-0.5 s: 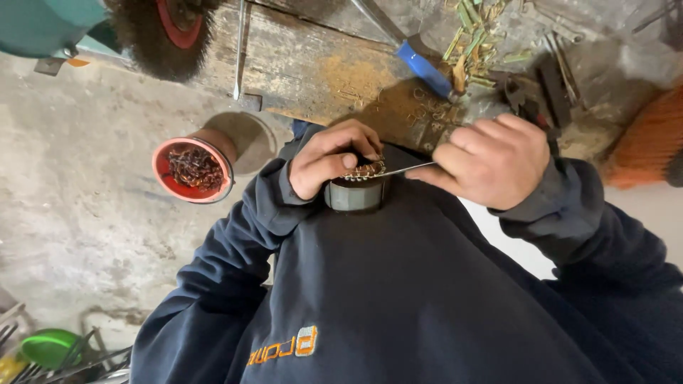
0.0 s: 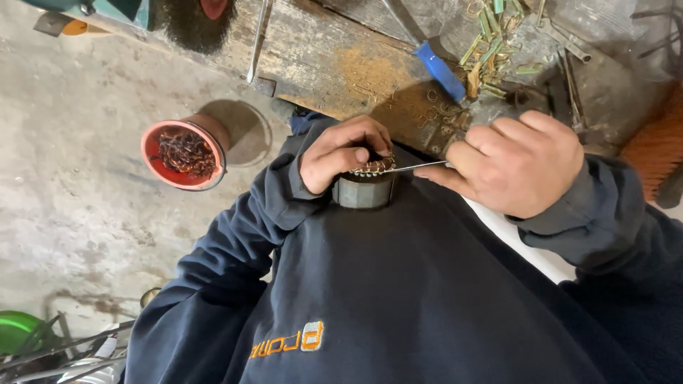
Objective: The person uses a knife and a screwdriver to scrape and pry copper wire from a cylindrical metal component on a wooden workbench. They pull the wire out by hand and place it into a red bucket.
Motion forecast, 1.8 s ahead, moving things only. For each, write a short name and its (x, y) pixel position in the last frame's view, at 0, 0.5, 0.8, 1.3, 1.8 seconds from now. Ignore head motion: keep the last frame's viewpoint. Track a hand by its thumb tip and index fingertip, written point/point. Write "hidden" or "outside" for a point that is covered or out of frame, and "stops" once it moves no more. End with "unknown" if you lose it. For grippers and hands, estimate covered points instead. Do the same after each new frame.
metal knife: (427, 164) (412, 166) (405, 167) (448, 248) (405, 54)
left hand: (363, 158)/(378, 153) (369, 145)/(382, 151) (374, 147)/(391, 153) (378, 147)/(394, 140) (358, 135)/(380, 145)
right hand: (427, 169)/(479, 165) (413, 171)/(468, 155) (408, 179)/(447, 147) (460, 256)/(453, 215) (416, 77)/(424, 54)

